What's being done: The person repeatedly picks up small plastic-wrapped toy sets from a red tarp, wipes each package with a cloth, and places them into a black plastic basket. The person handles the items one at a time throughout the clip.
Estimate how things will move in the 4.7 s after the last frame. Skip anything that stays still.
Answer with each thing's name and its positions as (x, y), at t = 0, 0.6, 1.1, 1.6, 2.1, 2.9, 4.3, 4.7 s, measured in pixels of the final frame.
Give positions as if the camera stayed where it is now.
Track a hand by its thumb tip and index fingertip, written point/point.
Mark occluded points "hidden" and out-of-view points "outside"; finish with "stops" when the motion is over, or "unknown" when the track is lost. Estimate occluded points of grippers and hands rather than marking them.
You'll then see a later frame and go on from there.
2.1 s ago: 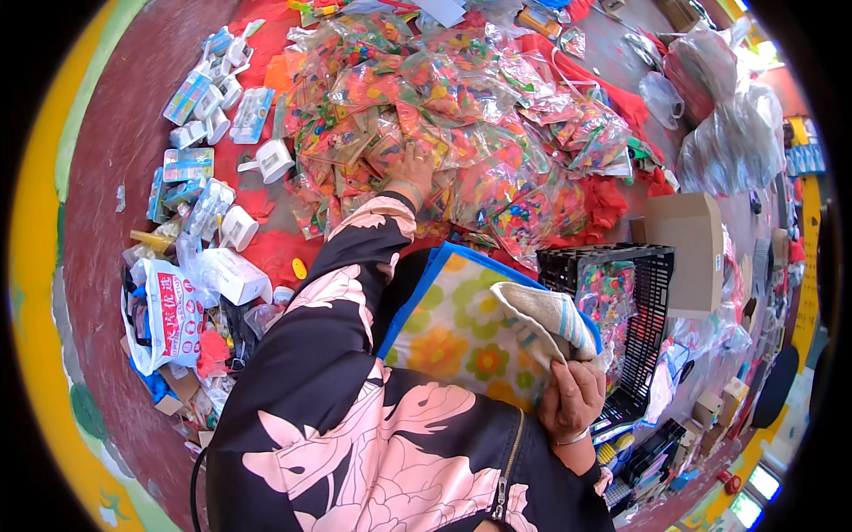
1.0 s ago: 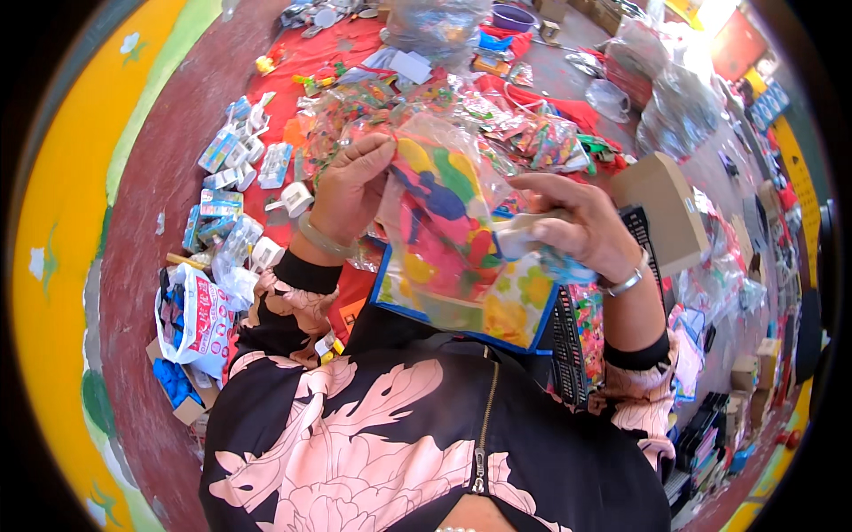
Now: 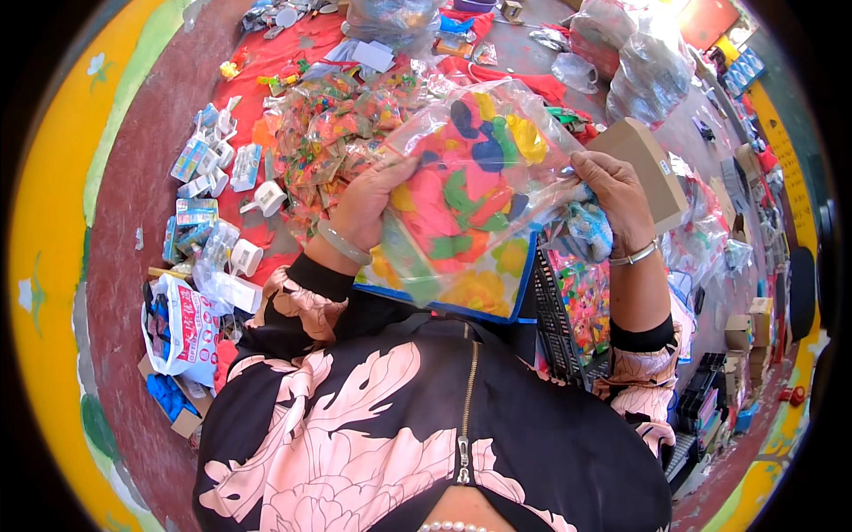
white cloth with blue stripes: (583, 226) (617, 246) (592, 264) (603, 219) (413, 211) (559, 217) (439, 207) (565, 233)
clear packet of colorful balloons: (473, 186) (496, 198) (479, 201) (447, 242) (455, 235) (450, 240) stops
left hand: (414, 160)/(428, 158) (427, 210)/(453, 150) (384, 186)/(387, 183) (391, 205)/(385, 209) (385, 196)/(394, 192) (409, 199)/(415, 199) (387, 284)/(405, 276) (383, 279)/(404, 271)
right hand: (578, 155)/(563, 164) (623, 170)/(609, 176) (603, 195)/(589, 205) (638, 170)/(620, 167) (415, 259)/(406, 223) (573, 211)/(574, 212) (446, 254)/(444, 232) (583, 223)/(582, 222)

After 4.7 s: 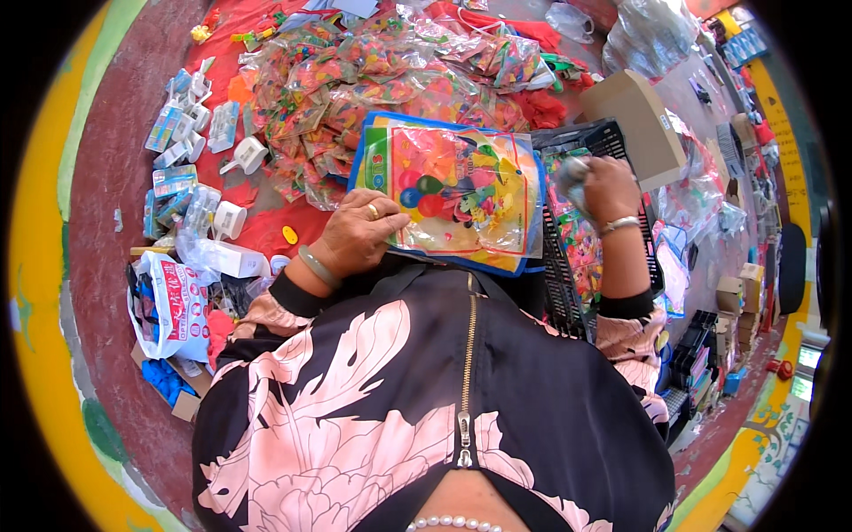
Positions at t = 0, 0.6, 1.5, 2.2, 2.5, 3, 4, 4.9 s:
white cloth with blue stripes: (572, 180) (592, 237) (605, 248) (599, 200) (493, 130) (487, 144) (506, 155) (562, 179)
clear packet of colorful balloons: (450, 189) (579, 134) (594, 215) (574, 178) hidden hidden hidden hidden
clear packet of colorful balloons: hidden hidden hidden hidden hidden (352, 127) (333, 65) (484, 146)
left hand: (382, 229)/(406, 218) (571, 74)/(601, 61) (443, 86)/(449, 89) (302, 90)/(312, 91) (296, 129)/(305, 141) (356, 153)/(358, 134) (278, 75)/(289, 56) (421, 125)/(450, 124)
right hand: (592, 170)/(590, 169) (623, 213)/(618, 166) (625, 216)/(619, 211) (618, 173)/(612, 171) (514, 156)/(502, 141) (507, 173)/(499, 159) (531, 140)/(512, 121) (548, 135)/(535, 129)

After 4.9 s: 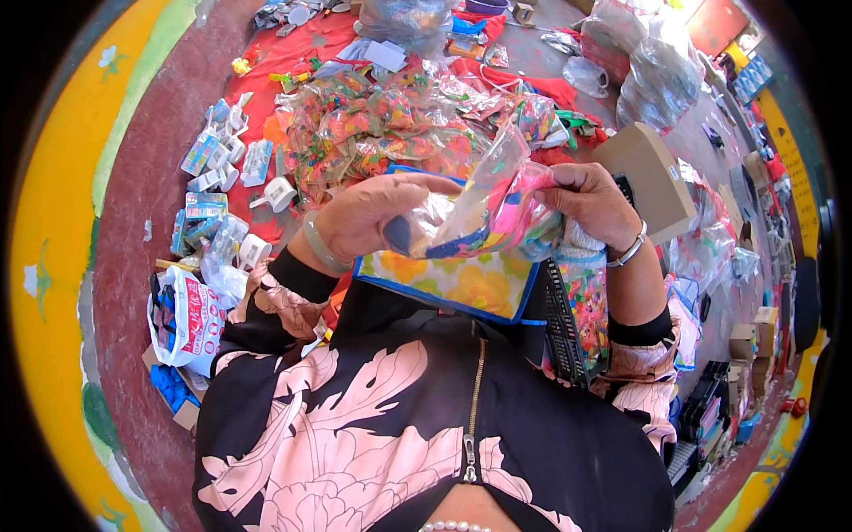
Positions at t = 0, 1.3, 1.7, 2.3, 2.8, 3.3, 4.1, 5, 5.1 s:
white cloth with blue stripes: (552, 237) (414, 191) (485, 195) (538, 227) (531, 259) (573, 244) (493, 214) (591, 244) (628, 244)
clear packet of colorful balloons: (479, 206) (465, 225) (443, 236) (447, 232) (526, 181) (452, 252) (448, 249) (536, 204) (555, 203)
left hand: (421, 187)/(450, 186) (393, 203)/(396, 207) (387, 205)/(388, 211) (394, 194)/(397, 202) (473, 133)/(505, 121) (372, 225)/(378, 216) (390, 221)/(383, 227) (532, 163)/(539, 152) (546, 142)/(551, 128)
right hand: (539, 195)/(529, 190) (420, 213)/(416, 190) (467, 224)/(464, 200) (531, 247)/(536, 222) (541, 253)/(542, 227) (597, 233)/(594, 207) (480, 251)/(479, 222) (594, 176)/(598, 155) (636, 186)/(641, 184)

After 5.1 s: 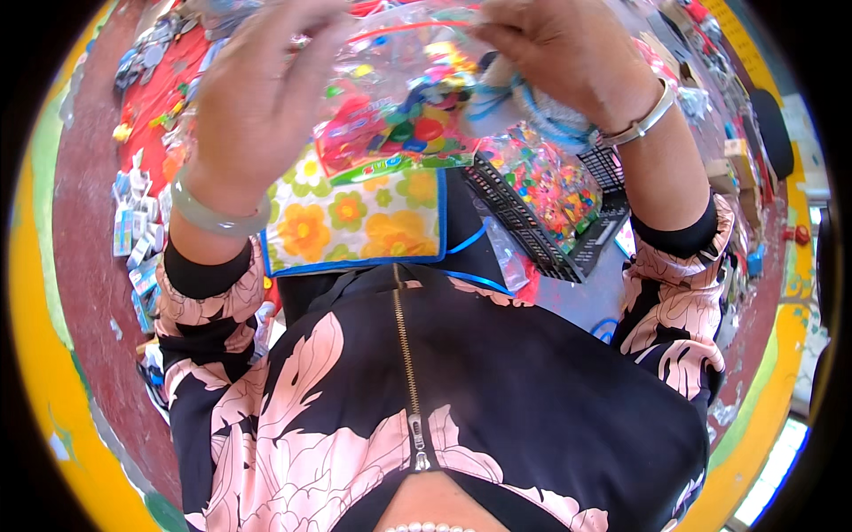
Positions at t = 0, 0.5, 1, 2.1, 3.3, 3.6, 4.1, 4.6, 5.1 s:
white cloth with blue stripes: (526, 106) (608, 182) (557, 141) (522, 204) (418, 123) (437, 134) (365, 137) (368, 137) (390, 153)
floral mat with blue trim: (354, 213) (354, 213) (354, 213) (377, 194) (337, 195) stops
clear packet of colorful balloons: (399, 100) (601, 137) (540, 106) hidden hidden hidden hidden hidden hidden
clear packet of colorful balloons: hidden hidden hidden (246, 198) (282, 198) (280, 189) (221, 191) (194, 177) (242, 87)
left hand: (340, 42)/(340, 25) (318, 169)/(311, 139) (312, 167)/(300, 139) (296, 196)/(281, 182) (291, 211)/(280, 191) (294, 203)/(290, 191) (203, 200)/(208, 194) (179, 172)/(187, 165) (187, 118)/(211, 91)
right hand: (503, 36)/(511, 32) (615, 137)/(613, 142) (570, 133)/(568, 130) (477, 156)/(484, 167) (434, 145)/(427, 131) (455, 157)/(450, 142) (381, 154)/(372, 143) (384, 159)/(376, 144) (414, 176)/(394, 151)

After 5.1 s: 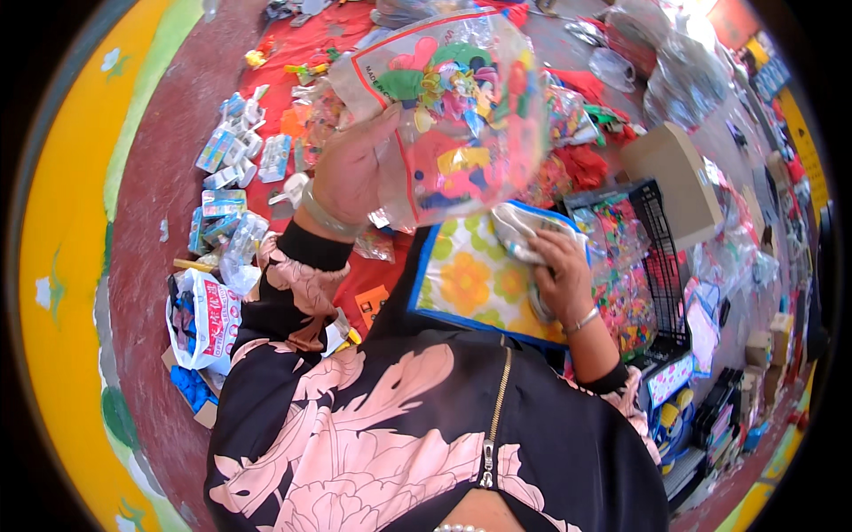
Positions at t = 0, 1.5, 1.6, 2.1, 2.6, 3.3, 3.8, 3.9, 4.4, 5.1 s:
white cloth with blue stripes: (530, 239) (614, 280) (633, 280) (673, 276) (610, 242) (561, 284) (644, 336) (628, 346) (581, 357) (665, 353)
clear packet of colorful balloons: (453, 117) (505, 257) (507, 259) (623, 251) (502, 261) (507, 261) (512, 267) (518, 269) (524, 253) (658, 299)
left hand: (390, 114)/(422, 101) (445, 226)/(458, 220) (455, 228)/(469, 220) (566, 261)/(595, 255) (436, 277)/(455, 281) (446, 281)/(459, 275) (447, 274)/(472, 276) (459, 268)/(488, 272) (501, 239)/(528, 235) (547, 199)/(553, 198)
right hand: (539, 269)/(534, 240) (641, 264)/(632, 250) (665, 267)/(656, 246) (702, 267)/(696, 242) (634, 236)/(640, 200) (547, 310)/(544, 298) (657, 310)/(660, 324) (642, 315)/(647, 306) (581, 314)/(582, 307) (695, 304)/(692, 303)

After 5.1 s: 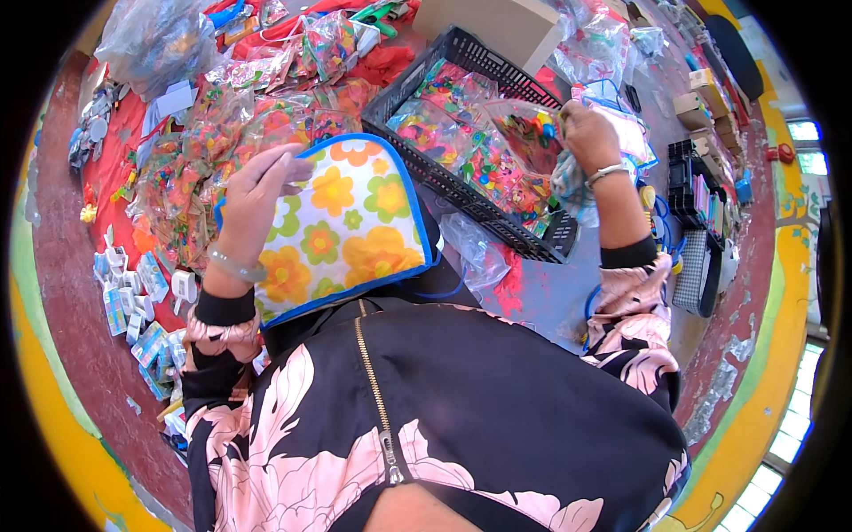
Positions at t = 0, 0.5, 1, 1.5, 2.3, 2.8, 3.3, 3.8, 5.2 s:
white cloth with blue stripes: (572, 184) (528, 208) (543, 160) (339, 203) (340, 203) (342, 202) (259, 266) (309, 235) (380, 211)
clear packet of colorful balloons: (522, 136) (502, 159) (490, 150) hidden hidden hidden hidden hidden hidden
clear packet of colorful balloons: hidden hidden hidden (232, 252) (247, 239) (124, 228) (190, 176) (222, 194) (280, 196)
left hand: (284, 157)/(299, 146) (248, 206)/(262, 197) (182, 242)/(193, 228) (215, 301)/(222, 297) (246, 252)/(244, 253) (109, 243)/(116, 236) (80, 253)/(85, 193) (133, 280)/(128, 263) (168, 239)/(176, 222)
right hand: (569, 114)/(567, 115) (545, 170)/(550, 173) (552, 124)/(547, 129) (347, 228)/(330, 213) (357, 217)/(337, 209) (359, 187)/(350, 197) (203, 192)/(210, 153) (282, 144)/(272, 145) (311, 94)/(289, 104)

